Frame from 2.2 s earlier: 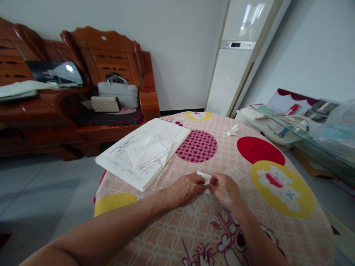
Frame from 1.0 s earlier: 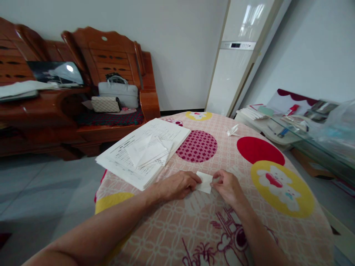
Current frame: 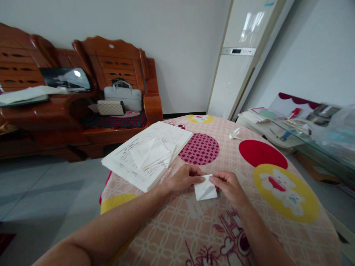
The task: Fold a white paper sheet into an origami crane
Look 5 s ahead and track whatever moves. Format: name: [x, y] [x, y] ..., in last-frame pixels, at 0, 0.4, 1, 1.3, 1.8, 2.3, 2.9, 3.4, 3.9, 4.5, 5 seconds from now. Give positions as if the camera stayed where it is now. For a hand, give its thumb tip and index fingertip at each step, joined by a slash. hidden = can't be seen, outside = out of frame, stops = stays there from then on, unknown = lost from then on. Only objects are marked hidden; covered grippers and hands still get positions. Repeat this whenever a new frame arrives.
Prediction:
small folded white origami paper: [205, 188] [207, 182] [207, 191] stops
left hand: [206, 180]/[202, 182] [206, 181]/[201, 183] [198, 186]/[206, 181] [202, 189]/[207, 191] [200, 203]/[208, 193] unknown
right hand: [211, 177]/[214, 187] [211, 177]/[208, 180] [211, 187]/[212, 184] [214, 190]/[208, 191] [211, 197]/[207, 197] [209, 200]/[205, 196] [207, 200]/[205, 197] [210, 199]/[209, 201] [211, 198]/[209, 199] [210, 193]/[210, 197] [210, 193]/[207, 188]

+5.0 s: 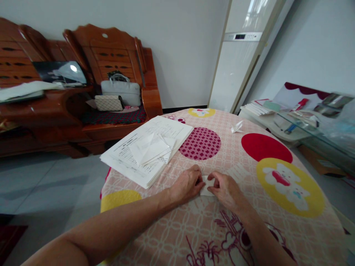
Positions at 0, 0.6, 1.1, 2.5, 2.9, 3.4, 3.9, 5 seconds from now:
left hand: [203, 183]/[201, 186] [201, 183]/[201, 186] [201, 182]/[201, 185] [197, 178]/[203, 175] [206, 186]/[208, 192] [206, 193]/[210, 194] [206, 192]/[209, 194] [205, 187]/[210, 189]
right hand: [211, 188]/[209, 182] [211, 188]/[208, 182] [210, 188]/[208, 182] [210, 187]/[207, 182] [212, 188]/[208, 183] [221, 191]/[217, 191] [219, 192]/[217, 195] [216, 190]/[216, 193]

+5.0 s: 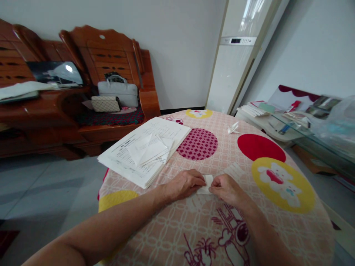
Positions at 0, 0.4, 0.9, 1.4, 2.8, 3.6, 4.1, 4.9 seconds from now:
small folded white origami paper: [206, 185] [206, 185] [207, 183] [207, 184] [202, 181] [205, 181] [203, 176] [204, 182]
left hand: [202, 187]/[207, 189] [202, 187]/[206, 190] [201, 193]/[208, 193] [201, 192]/[208, 193] [200, 181]/[206, 164] [206, 174]/[201, 181] [204, 171]/[199, 177] [207, 183]/[205, 185]
right hand: [213, 189]/[213, 192] [213, 189]/[213, 191] [213, 188]/[212, 191] [217, 191]/[215, 191] [209, 179]/[210, 178] [207, 180]/[208, 186] [208, 177]/[210, 186] [210, 178]/[213, 190]

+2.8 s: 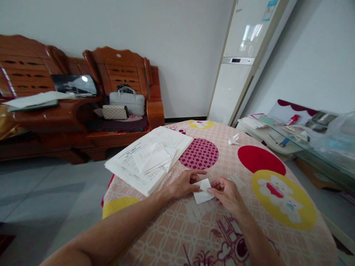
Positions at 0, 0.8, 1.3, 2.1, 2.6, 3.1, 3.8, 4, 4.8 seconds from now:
small folded white origami paper: [203, 191] [205, 191] [204, 186] [205, 192] [204, 192] [203, 190] [205, 183] [205, 188] [202, 191]
left hand: [200, 191]/[207, 175] [207, 184]/[201, 191] [205, 181]/[199, 187] [207, 193]/[206, 195] [207, 191]/[205, 194] [206, 190]/[203, 194] [201, 183]/[201, 185] [200, 189]/[199, 190] [199, 202]/[197, 202]
right hand: [209, 190]/[210, 189] [207, 190]/[208, 196] [208, 187]/[210, 197] [210, 189]/[213, 201] [213, 192]/[213, 197] [216, 190]/[215, 193] [213, 187]/[212, 186] [213, 192]/[209, 194] [207, 203]/[204, 205]

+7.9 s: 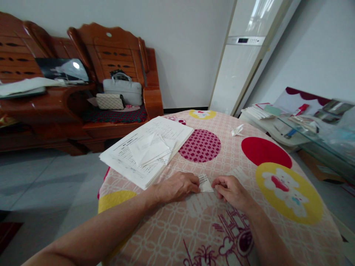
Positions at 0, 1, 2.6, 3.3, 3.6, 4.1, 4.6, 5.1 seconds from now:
small folded white origami paper: [205, 184] [204, 184] [203, 184] [203, 184] [203, 183] [203, 191] stops
right hand: [217, 189]/[213, 190] [212, 189]/[210, 192] [211, 189]/[214, 188] [211, 189]/[213, 189] [209, 188]/[210, 190] [205, 184]/[209, 192] [206, 189]/[209, 199] [214, 196]/[208, 196]

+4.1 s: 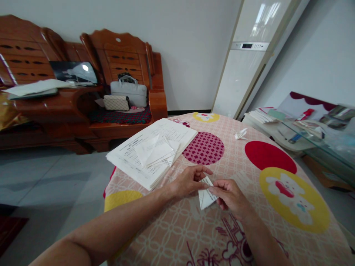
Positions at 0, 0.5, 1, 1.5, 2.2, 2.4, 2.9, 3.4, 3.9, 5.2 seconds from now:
small folded white origami paper: [206, 194] [205, 190] [207, 192] [208, 191] [209, 187] stops
left hand: [211, 189]/[211, 175] [206, 186]/[212, 170] [207, 188]/[216, 175] [205, 195]/[206, 194] [204, 194]/[204, 195] [204, 192]/[203, 194] stops
right hand: [209, 187]/[212, 195] [209, 192]/[213, 201] [217, 198]/[211, 199] [213, 201]/[209, 202] [214, 194]/[217, 201] [215, 193]/[215, 200] [214, 191]/[213, 196] [214, 191]/[214, 195] [215, 190]/[216, 195] [214, 193]/[215, 195]

